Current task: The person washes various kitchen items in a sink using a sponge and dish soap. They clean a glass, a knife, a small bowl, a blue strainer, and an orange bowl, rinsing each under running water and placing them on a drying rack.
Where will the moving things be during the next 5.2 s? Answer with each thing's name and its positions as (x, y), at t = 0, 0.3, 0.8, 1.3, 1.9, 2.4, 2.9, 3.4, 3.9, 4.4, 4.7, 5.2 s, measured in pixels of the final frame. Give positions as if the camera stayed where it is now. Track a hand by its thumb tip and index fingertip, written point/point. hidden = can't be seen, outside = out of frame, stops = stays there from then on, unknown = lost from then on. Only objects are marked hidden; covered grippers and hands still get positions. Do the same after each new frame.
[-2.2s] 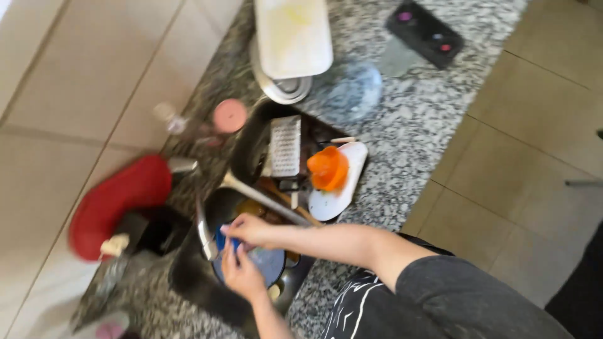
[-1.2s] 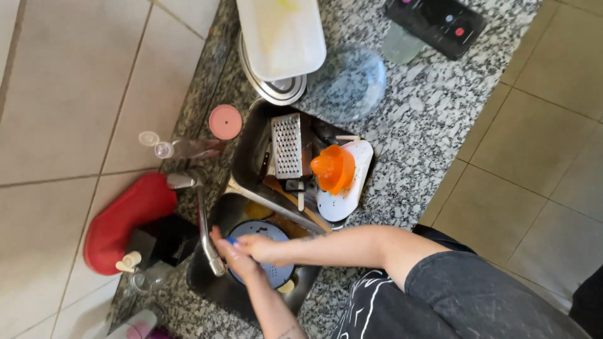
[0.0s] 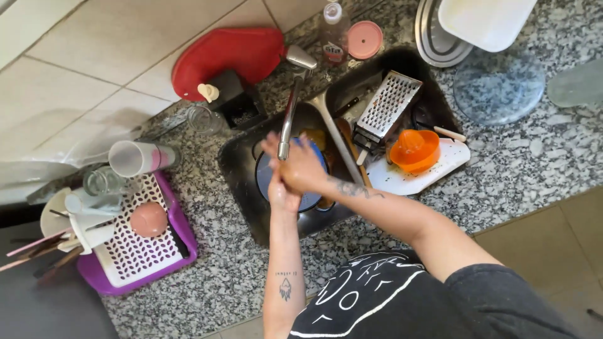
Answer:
blue ring-shaped strainer: (311, 156) (307, 159) (296, 178) (300, 170) (275, 160) (294, 167) (288, 180) (297, 173) (297, 161) (303, 162) (291, 165) (275, 170)
left hand: (277, 163)/(289, 155) (274, 163)/(286, 156) (270, 174)/(280, 168) (272, 159)/(281, 165) (244, 164)/(248, 155) (276, 141)/(271, 126) (276, 147)/(268, 134) (285, 146)/(284, 133) (283, 169)/(291, 159) (284, 174)/(283, 166) (269, 174)/(278, 166) (273, 182)/(287, 176)
right hand: (274, 162)/(267, 141) (278, 151)/(273, 130) (274, 156)/(270, 148) (286, 156)/(295, 151) (295, 155)/(290, 151) (302, 167)/(302, 160) (296, 173)/(291, 172) (309, 166)/(301, 161) (275, 187)/(262, 165) (284, 179)/(273, 162) (304, 154)/(301, 152) (284, 165)/(279, 167)

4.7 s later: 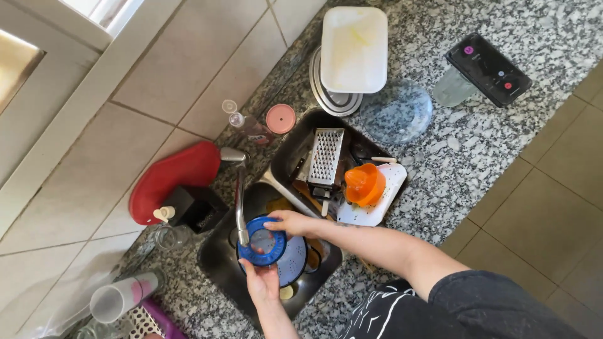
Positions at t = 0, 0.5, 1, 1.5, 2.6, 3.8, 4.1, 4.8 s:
blue ring-shaped strainer: (261, 241) (248, 252) (275, 254) outside outside stops
orange citrus juicer: (365, 185) (365, 185) (365, 185) (365, 185) (365, 185) (365, 185) (365, 185) (346, 189)
yellow sponge: hidden hidden hidden hidden hidden (321, 204) (349, 175) (354, 165)
chrome swivel faucet spout: (239, 204) (239, 204) (239, 204) (239, 204) (239, 204) (268, 183) stops
left hand: (243, 259)/(251, 247) (252, 263)/(264, 252) (273, 273)/(259, 269) outside (237, 290)/(233, 285) (304, 213)/(291, 202) (346, 206)/(337, 193) (340, 203)/(326, 197)
right hand: (264, 229)/(264, 227) (253, 244)/(250, 248) (311, 233)/(306, 228) (312, 268)/(305, 266) (296, 176)/(295, 176) (327, 209)/(325, 198) (361, 185)/(350, 169) (359, 169)/(342, 156)

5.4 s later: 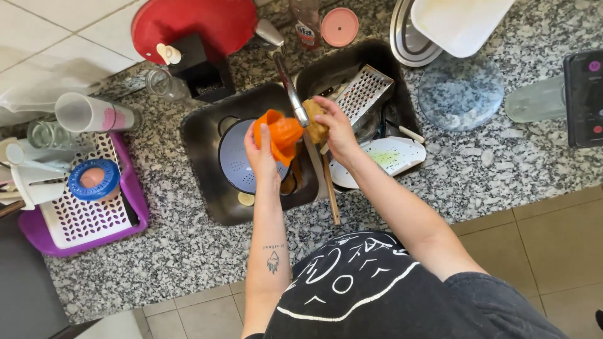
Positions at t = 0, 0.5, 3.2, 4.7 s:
orange citrus juicer: (279, 136) (255, 138) (272, 149) (282, 144)
yellow sponge: (315, 120) (267, 126) (326, 114) (326, 114)
left hand: (262, 124)/(254, 123) (244, 130)/(235, 128) (248, 127)/(246, 125) (266, 134)/(273, 132)
right hand: (317, 117)/(316, 98) (266, 136)/(265, 127) (281, 143)/(275, 131) (293, 137)/(286, 135)

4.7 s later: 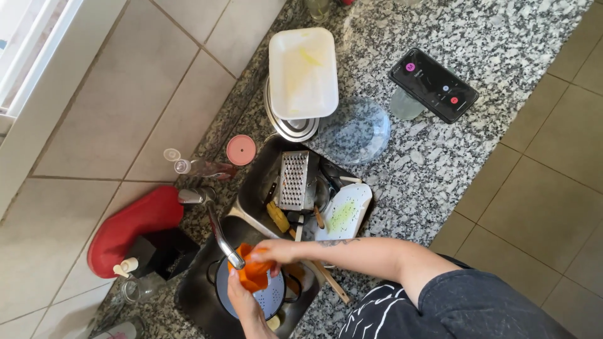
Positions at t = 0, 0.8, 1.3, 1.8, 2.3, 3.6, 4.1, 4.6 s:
orange citrus juicer: (251, 267) (252, 255) (248, 253) (234, 287) (238, 271) (235, 271) (247, 257) (249, 262)
yellow sponge: (277, 217) (277, 217) (277, 217) (277, 217) (248, 230) (254, 234) (279, 216) (279, 216)
left hand: (232, 270)/(240, 260) (248, 245)/(233, 243) (243, 261)/(233, 259) (218, 289)/(223, 282) (229, 275)/(231, 269) (229, 281)/(223, 271) (225, 262)/(237, 249) (239, 260)/(246, 258)
right hand: (252, 258)/(251, 256) (248, 248)/(248, 248) (248, 251)/(242, 241) (265, 229)/(261, 224) (255, 223)/(235, 219) (248, 229)/(249, 233) (248, 243)/(243, 236) (256, 254)/(248, 251)

